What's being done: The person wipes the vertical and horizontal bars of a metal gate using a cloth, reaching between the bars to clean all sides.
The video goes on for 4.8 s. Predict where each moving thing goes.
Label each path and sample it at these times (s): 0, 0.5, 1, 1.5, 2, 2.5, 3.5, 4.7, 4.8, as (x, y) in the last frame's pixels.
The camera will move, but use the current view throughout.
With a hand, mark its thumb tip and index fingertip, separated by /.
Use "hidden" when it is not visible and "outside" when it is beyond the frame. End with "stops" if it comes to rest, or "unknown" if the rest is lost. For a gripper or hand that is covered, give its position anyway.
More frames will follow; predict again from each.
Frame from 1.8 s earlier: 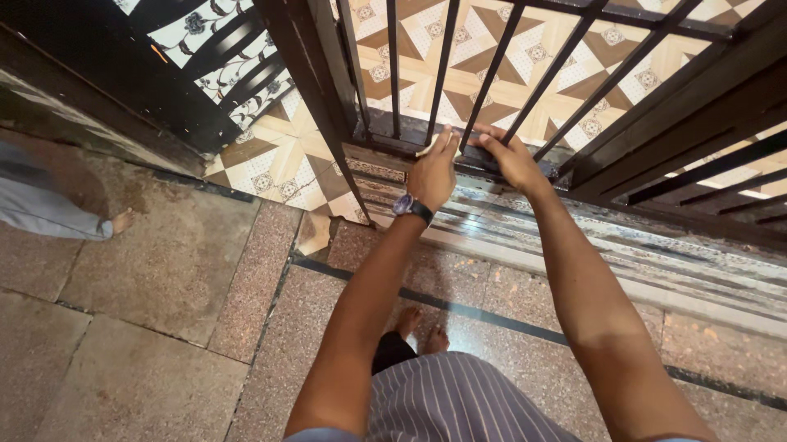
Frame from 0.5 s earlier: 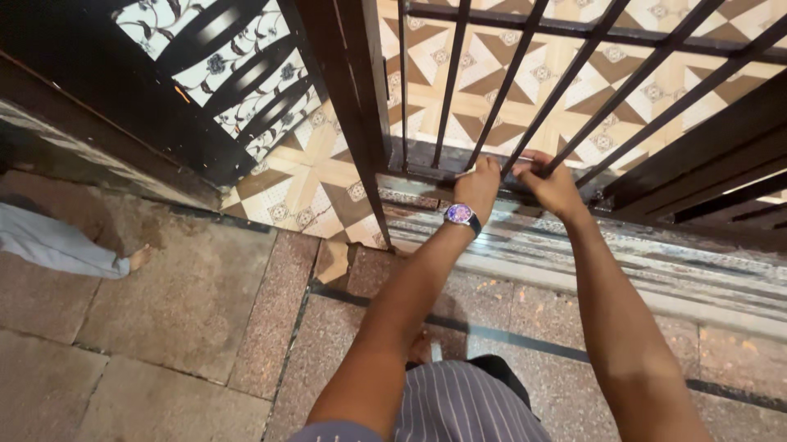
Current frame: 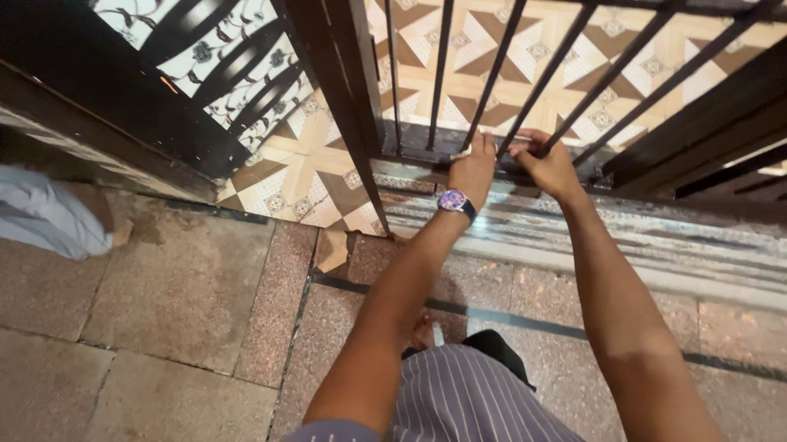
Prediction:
pale yellow cloth: (467, 152) (468, 152) (469, 152) (429, 207) (436, 156) (480, 149) stops
left hand: (481, 157)/(484, 132) (476, 162)/(483, 134) (476, 164)/(488, 134) (424, 201)/(438, 193) (457, 169)/(457, 153) (484, 169)/(498, 143) (487, 164)/(496, 139) (490, 166)/(499, 142) (487, 173)/(496, 146)
right hand: (515, 152)/(513, 136) (517, 151)/(514, 134) (517, 149)/(514, 134) (518, 150)/(517, 133) (518, 148)/(516, 131) (517, 150)/(515, 133) (523, 135)/(517, 136) stops

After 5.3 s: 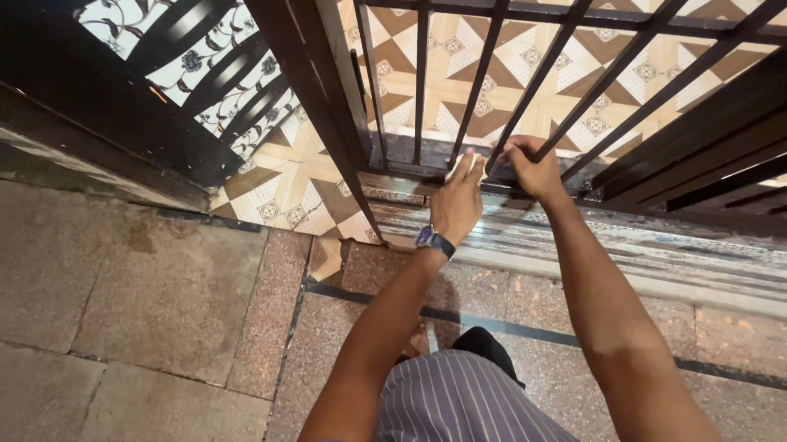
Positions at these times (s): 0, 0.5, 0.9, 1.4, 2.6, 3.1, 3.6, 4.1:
pale yellow cloth: (464, 167) (466, 166) (466, 164) (466, 162) (533, 0) (513, 32) (506, 60) (495, 47)
left hand: (473, 185)/(481, 159) (474, 183)/(482, 159) (476, 177)/(482, 156) (475, 175)/(485, 152) (530, 42)/outside (515, 64)/(554, 14) (502, 90)/(539, 45) (511, 65)/(524, 29)

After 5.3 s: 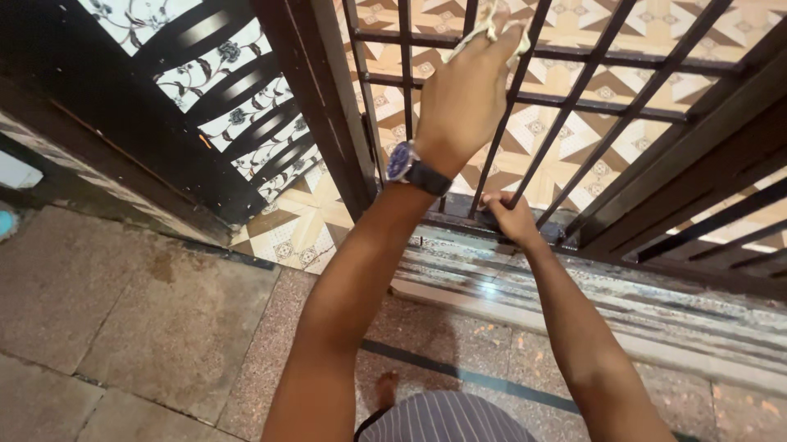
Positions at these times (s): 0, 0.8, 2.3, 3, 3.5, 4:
pale yellow cloth: (488, 31) (476, 83) (478, 97) (445, 216) (482, 193) (515, 55)
left hand: (495, 64)/(517, 18) (480, 110)/(502, 69) (479, 121)/(502, 83) (444, 219)/(447, 209) (472, 172)/(473, 166) (471, 47)/(478, 19)
right hand: (488, 198)/(484, 204) (492, 192)/(485, 199) (491, 191)/(484, 197) (503, 184)/(507, 177) (484, 193)/(487, 180) (528, 68)/(530, 33)

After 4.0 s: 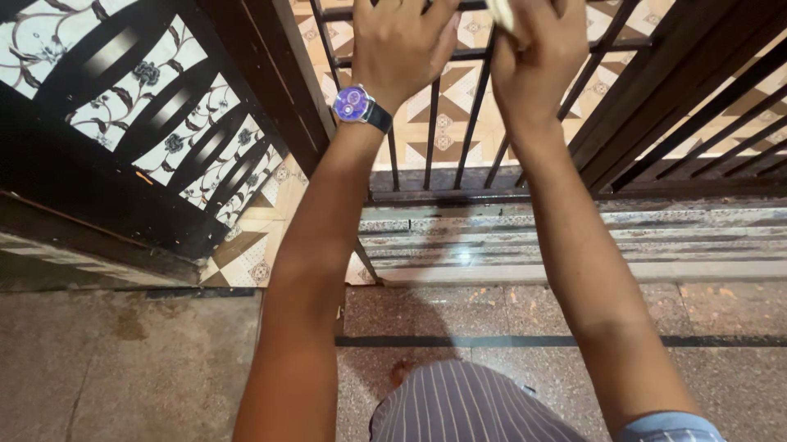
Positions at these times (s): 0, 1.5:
pale yellow cloth: (502, 14) (479, 11)
right hand: (514, 25)/outside (488, 33)/outside

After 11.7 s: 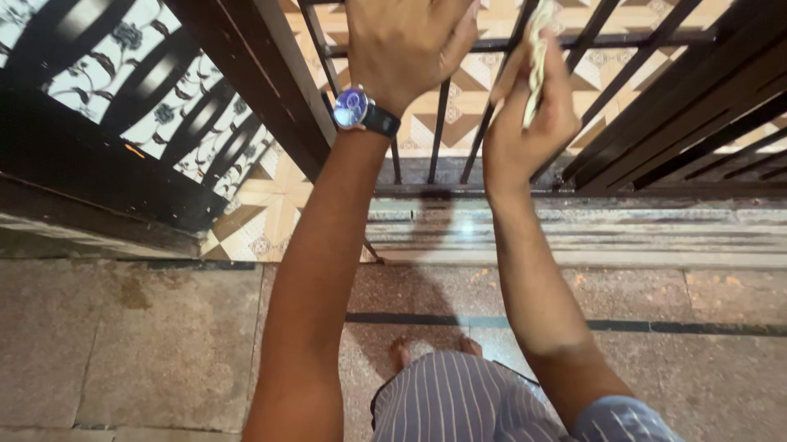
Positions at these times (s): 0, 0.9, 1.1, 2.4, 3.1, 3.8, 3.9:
pale yellow cloth: (537, 59) (531, 40) (527, 56) (532, 4) outside hidden hidden
left hand: (468, 6)/outside outside outside (455, 1)/outside (458, 2)/outside outside (456, 6)/outside
right hand: (532, 64)/(550, 19) (532, 15)/(521, 0) (533, 38)/(528, 9) outside outside (577, 25)/outside (563, 16)/outside

